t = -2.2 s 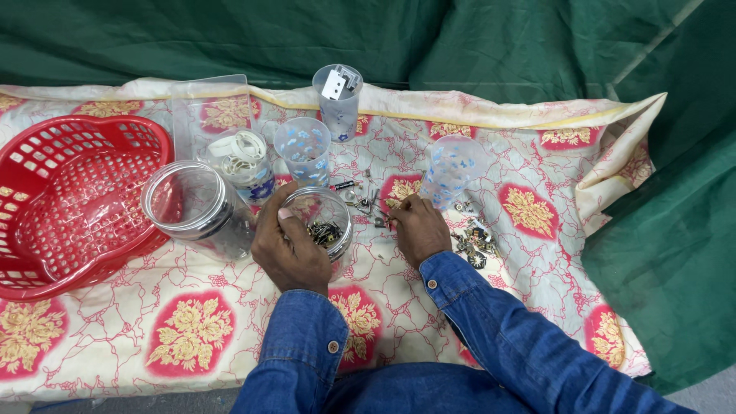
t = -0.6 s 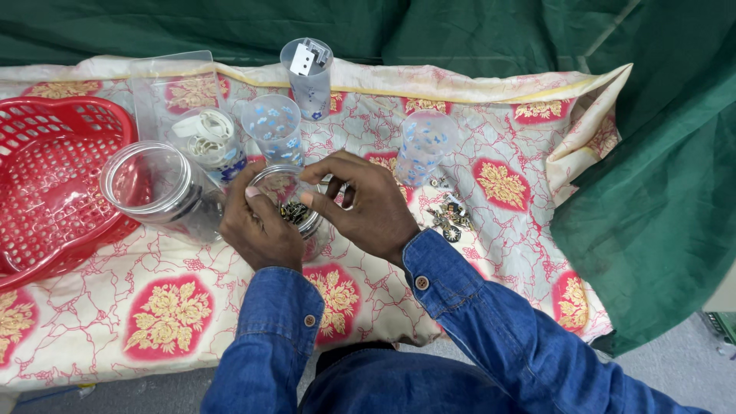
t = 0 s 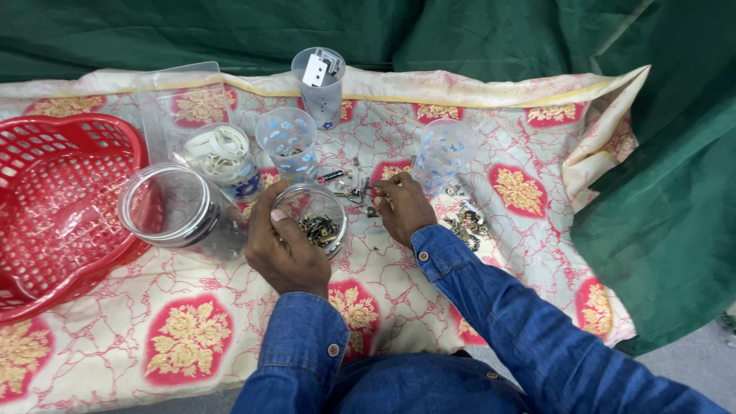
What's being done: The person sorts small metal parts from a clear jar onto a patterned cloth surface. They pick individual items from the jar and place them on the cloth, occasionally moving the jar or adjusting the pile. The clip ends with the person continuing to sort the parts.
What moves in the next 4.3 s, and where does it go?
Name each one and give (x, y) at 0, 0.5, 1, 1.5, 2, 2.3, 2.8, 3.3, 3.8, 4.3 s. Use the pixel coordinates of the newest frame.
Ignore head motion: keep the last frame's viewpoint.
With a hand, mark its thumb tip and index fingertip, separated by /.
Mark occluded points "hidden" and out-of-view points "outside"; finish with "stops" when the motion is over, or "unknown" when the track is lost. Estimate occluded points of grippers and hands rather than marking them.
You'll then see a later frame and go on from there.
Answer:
left hand: (279, 210)/(283, 182) (285, 204)/(287, 178) (286, 205)/(287, 178) (287, 206)/(287, 178) (285, 204)/(287, 177) (286, 205)/(286, 176) (283, 206)/(288, 178) (289, 214)/(287, 180) (293, 229)/(281, 186) (293, 224)/(279, 186)
right hand: (380, 201)/(378, 186) (373, 193)/(373, 188) (374, 192)/(377, 187) (370, 192)/(371, 189) (353, 167)/(360, 162) (323, 191)/(327, 179) (360, 193)/(360, 185) (449, 231)/(455, 209) (453, 225)/(452, 217) (448, 226)/(454, 222)

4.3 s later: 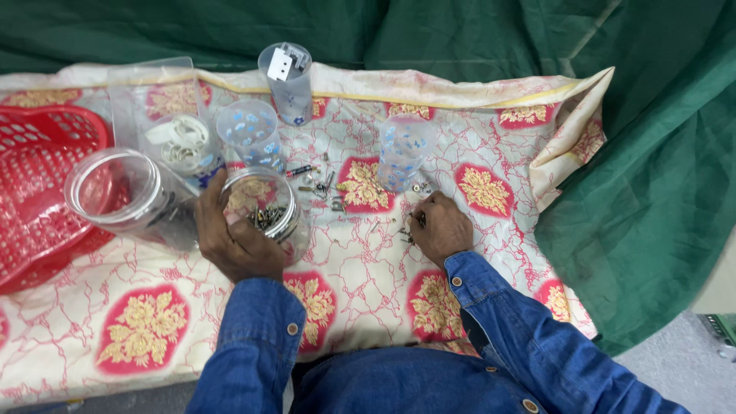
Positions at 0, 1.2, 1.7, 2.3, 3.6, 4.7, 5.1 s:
right hand: (411, 223)/(418, 220) (309, 190)/(307, 176) (433, 229)/(434, 218) (431, 220)/(437, 216) (285, 199)/(283, 189) (432, 218)/(437, 203) (423, 220)/(425, 208)

